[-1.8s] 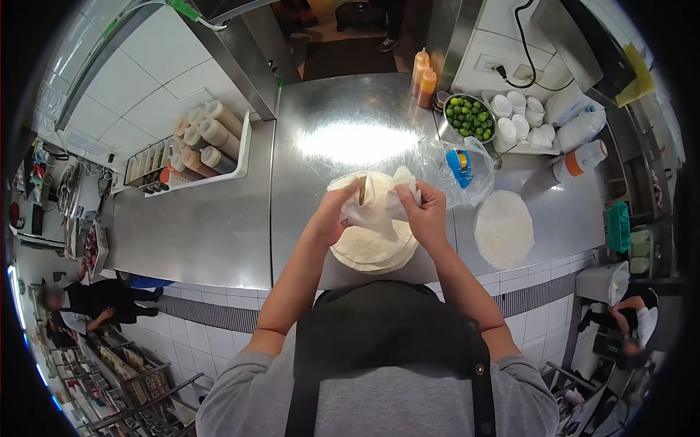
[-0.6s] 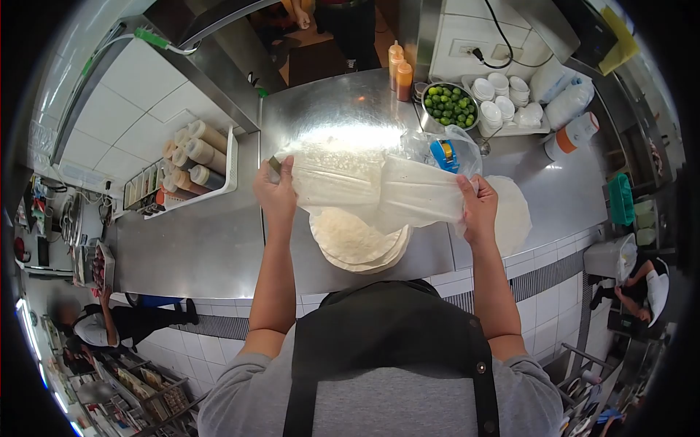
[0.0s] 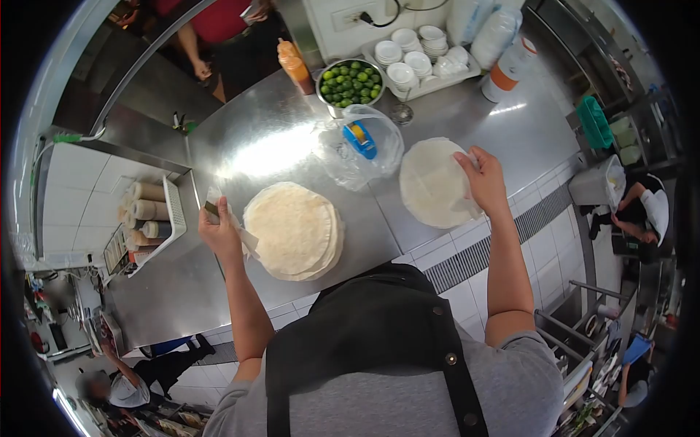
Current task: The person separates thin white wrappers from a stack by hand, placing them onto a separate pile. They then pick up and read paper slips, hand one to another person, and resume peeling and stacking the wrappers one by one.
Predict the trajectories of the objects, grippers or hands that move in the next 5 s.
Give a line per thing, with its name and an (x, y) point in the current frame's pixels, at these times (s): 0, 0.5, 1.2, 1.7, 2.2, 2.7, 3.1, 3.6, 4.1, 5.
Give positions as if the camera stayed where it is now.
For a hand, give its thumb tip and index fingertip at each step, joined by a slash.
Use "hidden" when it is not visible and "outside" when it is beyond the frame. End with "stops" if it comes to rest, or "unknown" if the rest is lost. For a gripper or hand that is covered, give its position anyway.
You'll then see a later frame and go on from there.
thin white wrapper: (446, 188) (436, 169) (444, 178) (441, 182) (445, 186) stops
thin white wrapper: (234, 224) (272, 214) (282, 217) (280, 219) (289, 228) (286, 239) (319, 234) (362, 214) (365, 207) (363, 208)
small green leaf strip: (211, 209) (233, 212) (243, 209) (242, 207) (253, 212) (251, 236) (311, 218) (361, 188) (371, 186) (377, 184)
left hand: (221, 197)/(223, 206) (248, 198)/(251, 208) (261, 196)/(262, 207) (258, 199)/(259, 208) (271, 207)/(269, 213) (264, 229)/(263, 235) (318, 216)/(316, 219) (359, 183)/(371, 184) (362, 193)/(363, 187) (362, 191)/(363, 184)
right hand: (457, 152)/(467, 169) (471, 162)/(470, 165) (453, 186)/(465, 156) (462, 211)/(476, 182) (428, 167)/(427, 150) (415, 157)/(412, 147) (411, 160)/(419, 140) (375, 212)/(377, 193) (372, 205)/(376, 188) (384, 189)/(389, 185)

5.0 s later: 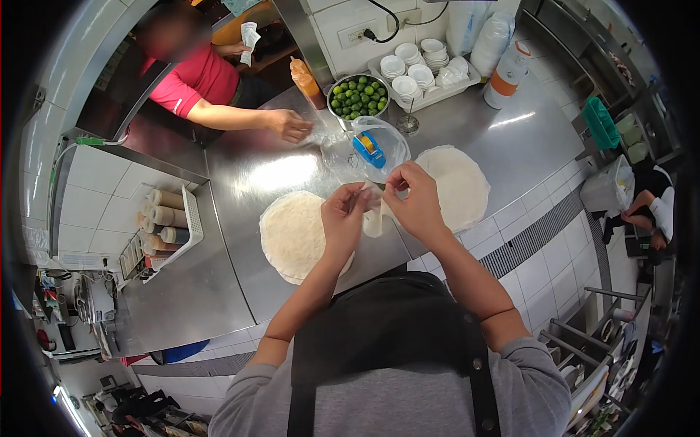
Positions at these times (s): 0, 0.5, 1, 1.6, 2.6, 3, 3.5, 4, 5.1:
thin white wrapper: (373, 214) (375, 224) (396, 223) (462, 130) (448, 186) stops
small green leaf strip: (383, 187) hidden hidden (379, 205) stops
clear plastic bag with blue packet: (367, 151) (367, 151) (367, 151) (367, 151) (367, 151) (367, 151) (353, 160) (337, 153) (348, 153)
left hand: (367, 192)/(369, 185) (371, 219)/(373, 217) (399, 215)/(399, 214) (442, 113)/(441, 112) (423, 227)/(426, 218) (391, 263)/(395, 253) (318, 295)/(316, 288) (324, 280)/(325, 273) (301, 281)/(301, 275)
right hand: (388, 189)/(392, 185) (416, 180)/(418, 179) (407, 227)/(407, 219) (500, 141)/(501, 140) (464, 213)/(463, 209) (399, 163)/(387, 150) (370, 164)/(355, 147) (337, 163)/(349, 146) (315, 156)/(315, 154)

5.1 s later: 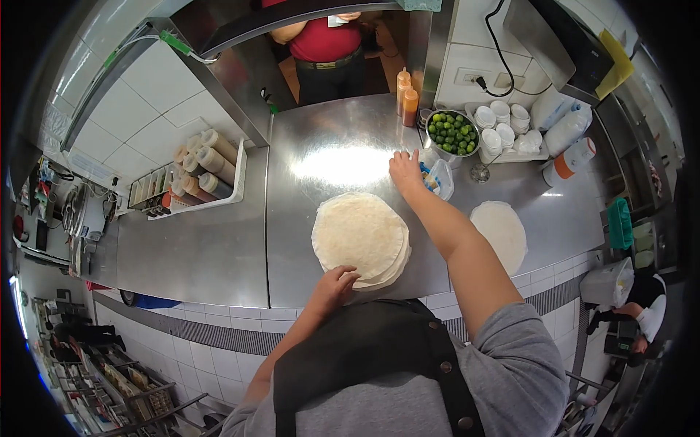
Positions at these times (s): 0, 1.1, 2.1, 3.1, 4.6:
cream-white round wrapper: (361, 237) (361, 235) (365, 243) (375, 235) (384, 256)
left hand: (354, 281)/(357, 276) (327, 242)/(317, 234) (363, 223)/(363, 223) (375, 224)/(369, 227) (385, 228)/(374, 222)
right hand: (397, 168)/(396, 166) (353, 268)/(350, 235) (368, 214)/(367, 218) (387, 229)/(388, 232) (393, 232)/(392, 227)

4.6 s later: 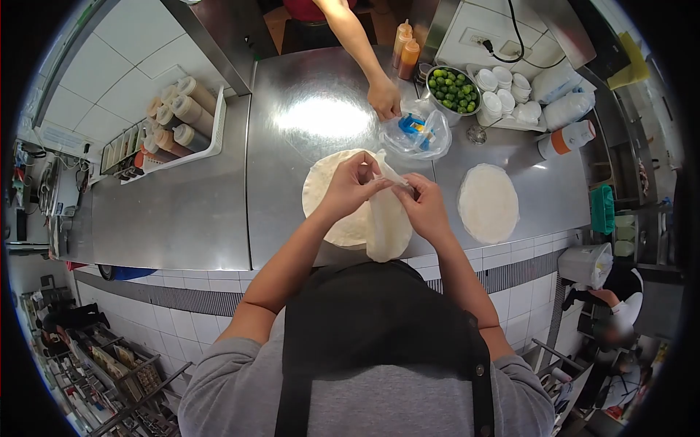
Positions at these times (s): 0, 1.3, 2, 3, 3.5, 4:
cream-white round wrapper: (387, 213) (375, 196) (375, 199) (365, 200) (369, 204) (371, 206)
left hand: (386, 182)/(374, 174) (368, 196)/(372, 173) (370, 211)/(384, 182) (353, 175)/(357, 182) (365, 180)/(359, 177) (381, 195)/(382, 190)
right hand: (396, 186)/(394, 181) (387, 202)/(389, 190) (378, 185)/(395, 191) (391, 176)/(386, 177) (393, 188)/(390, 191) (395, 190)/(389, 184)

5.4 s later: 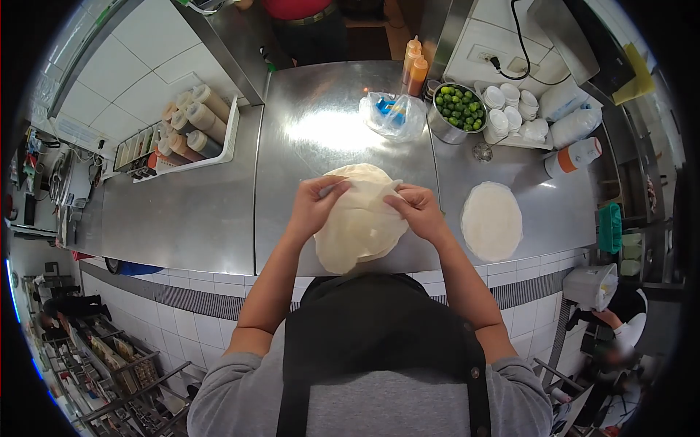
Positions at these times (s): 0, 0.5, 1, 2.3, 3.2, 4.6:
cream-white round wrapper: (357, 224) (358, 232) (361, 235) (371, 203) (375, 212) (374, 226)
left hand: (351, 189)/(355, 187) (374, 213)/(370, 199) (381, 200)/(383, 199) (385, 203)/(384, 189) (373, 200)/(380, 186) (360, 205)/(371, 195)
right hand: (385, 203)/(389, 210) (386, 207)/(389, 213) (377, 206)/(391, 209) (387, 190)/(393, 191) (380, 194)/(392, 200) (379, 195)/(399, 205)

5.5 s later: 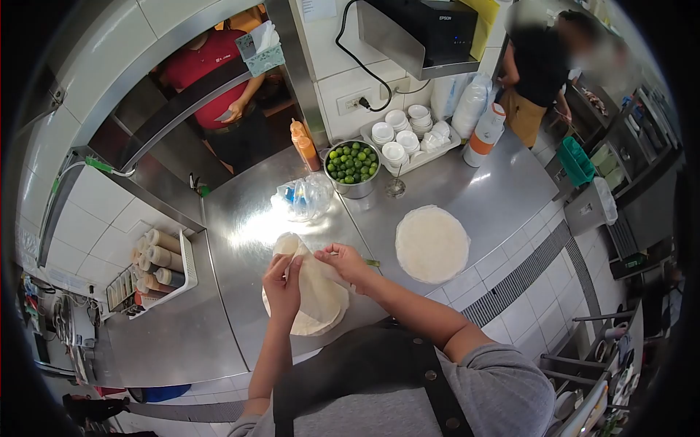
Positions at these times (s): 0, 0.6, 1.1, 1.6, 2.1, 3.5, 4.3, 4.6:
cream-white round wrapper: (311, 282) (289, 271) (306, 298) (321, 290) stops
torn white wrapper piece: hidden (361, 238) (370, 282) (365, 254) (357, 244) (364, 251) stops
white paper slip: hidden hidden hidden hidden hidden outside (329, 182) (274, 193)
left hand: (300, 258)/(299, 257) (238, 251)/(245, 248) (287, 273)/(291, 272) (324, 287)/(312, 280) (353, 299)/(320, 277) (325, 273)/(314, 257) (299, 181)/(312, 166) (275, 193)/(251, 184)
right hand: (315, 253)/(317, 258) (375, 218)/(377, 219) (395, 227)/(393, 218) (354, 299)/(362, 284) (357, 230)/(358, 228) outside (370, 203)/(354, 198) (372, 202)/(360, 197)

